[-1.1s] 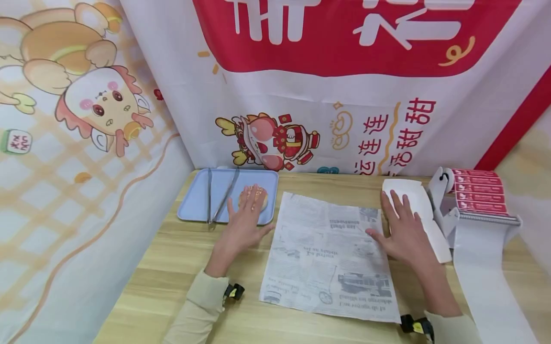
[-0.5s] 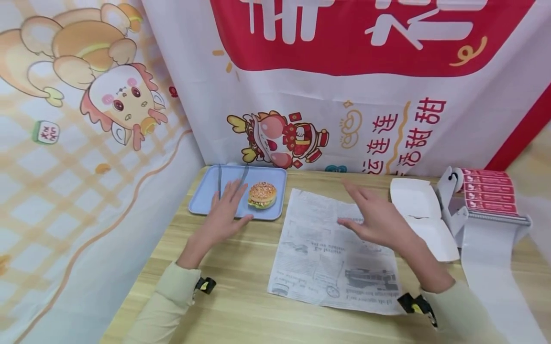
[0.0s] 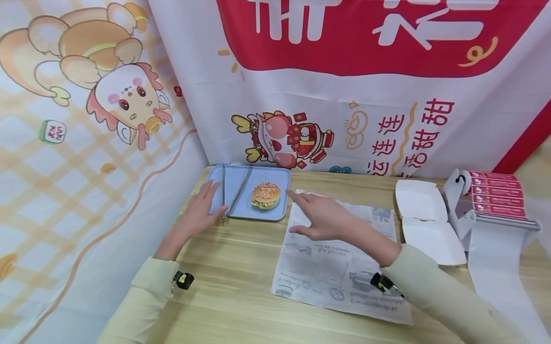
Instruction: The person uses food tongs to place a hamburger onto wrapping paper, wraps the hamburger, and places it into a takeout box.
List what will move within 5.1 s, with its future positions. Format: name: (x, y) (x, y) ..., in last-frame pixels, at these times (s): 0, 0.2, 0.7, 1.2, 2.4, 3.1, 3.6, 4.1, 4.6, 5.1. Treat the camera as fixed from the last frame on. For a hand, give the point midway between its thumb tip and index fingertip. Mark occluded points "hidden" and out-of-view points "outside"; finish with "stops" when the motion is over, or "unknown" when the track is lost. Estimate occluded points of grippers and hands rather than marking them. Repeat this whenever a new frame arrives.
metal food tongs: (232, 194) (232, 194) (232, 194) (233, 185) (229, 183) (232, 170) (234, 170) (249, 175) (273, 182) (283, 191)
left hand: (218, 194) (211, 194) (203, 191) (199, 190) stops
right hand: (283, 210) (265, 214) (235, 211) (227, 206) (231, 193) (231, 182) (243, 188) (261, 189) (284, 195) (293, 204)

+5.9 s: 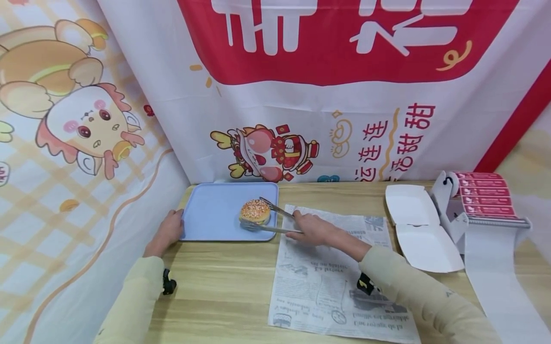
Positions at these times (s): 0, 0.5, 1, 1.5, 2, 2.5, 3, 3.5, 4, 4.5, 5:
metal food tongs: (275, 219) (281, 216) (297, 220) (314, 225) (333, 238) (351, 251) (360, 255) (363, 257) (365, 256) (371, 256) (361, 246)
sesame bun hamburger: (255, 213) (259, 212) (271, 215) (287, 218) (303, 231) (323, 244) (331, 248) (333, 251) stops
right hand: (285, 225) (293, 224) (308, 225) (327, 231) (346, 244) (367, 256) (376, 261) (378, 261) (379, 261) (385, 258) (377, 252)

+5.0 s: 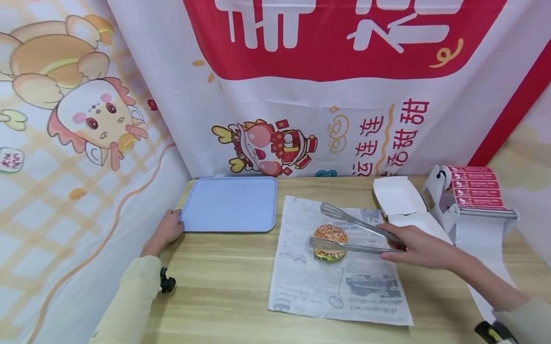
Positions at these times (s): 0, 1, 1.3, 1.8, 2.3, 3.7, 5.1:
metal food tongs: (356, 235) (272, 208) (255, 199) (237, 197) (243, 197) (244, 197) (247, 206)
left hand: (177, 216) (175, 217) (176, 217) (177, 218) (177, 219) (185, 212) (280, 246)
right hand: (371, 241) (286, 216) (270, 208) (247, 210) (243, 208) (237, 195) (335, 225)

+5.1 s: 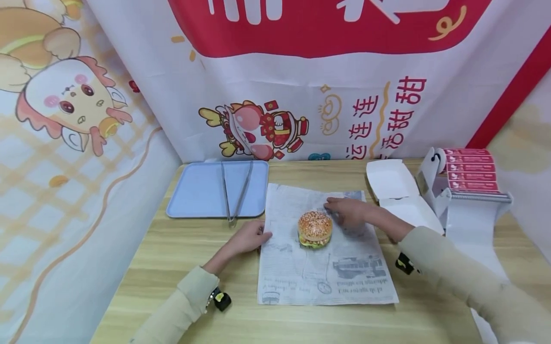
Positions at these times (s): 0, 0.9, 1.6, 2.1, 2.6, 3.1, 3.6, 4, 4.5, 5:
newsprint wrapping paper: (325, 246) (322, 240) (310, 249) (311, 251) (311, 251) (310, 251) (310, 248) (301, 237) (297, 232) (297, 237)
left hand: (269, 233) (274, 237) (264, 239) (300, 220) (301, 226) (301, 227) (300, 231) (294, 225) (291, 229) (287, 237)
right hand: (325, 211) (300, 193) (307, 196) (310, 198) (334, 237) (343, 263) (340, 248) (319, 223) (309, 207) (290, 219)

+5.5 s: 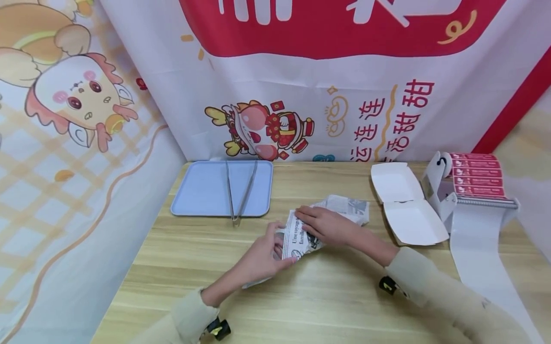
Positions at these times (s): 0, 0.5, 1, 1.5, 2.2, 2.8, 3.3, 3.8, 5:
newsprint wrapping paper: (303, 239) (302, 240) (302, 241) (302, 244) (312, 242) (328, 253) (330, 253) (329, 254) (338, 256)
left hand: (287, 241) (289, 247) (281, 265) (291, 229) (304, 237) (294, 229) (306, 235) (308, 229) (335, 242)
right hand: (293, 220) (290, 223) (290, 223) (290, 219) (348, 214) (320, 238) (321, 240) (319, 234) (336, 223)

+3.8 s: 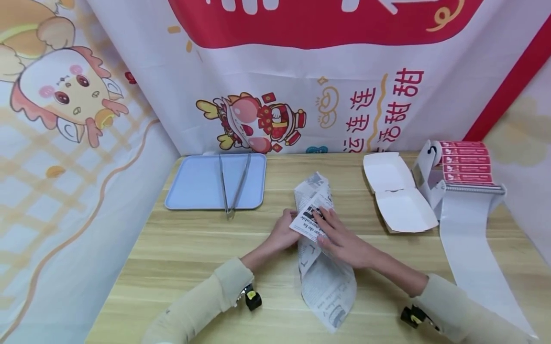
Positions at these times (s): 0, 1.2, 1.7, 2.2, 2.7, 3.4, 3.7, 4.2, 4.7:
left hand: (300, 220) (327, 233) (324, 234) (292, 227) (298, 203) (301, 193) (308, 213) (308, 206) (305, 215)
right hand: (311, 225) (327, 214) (312, 225) (309, 236) stops

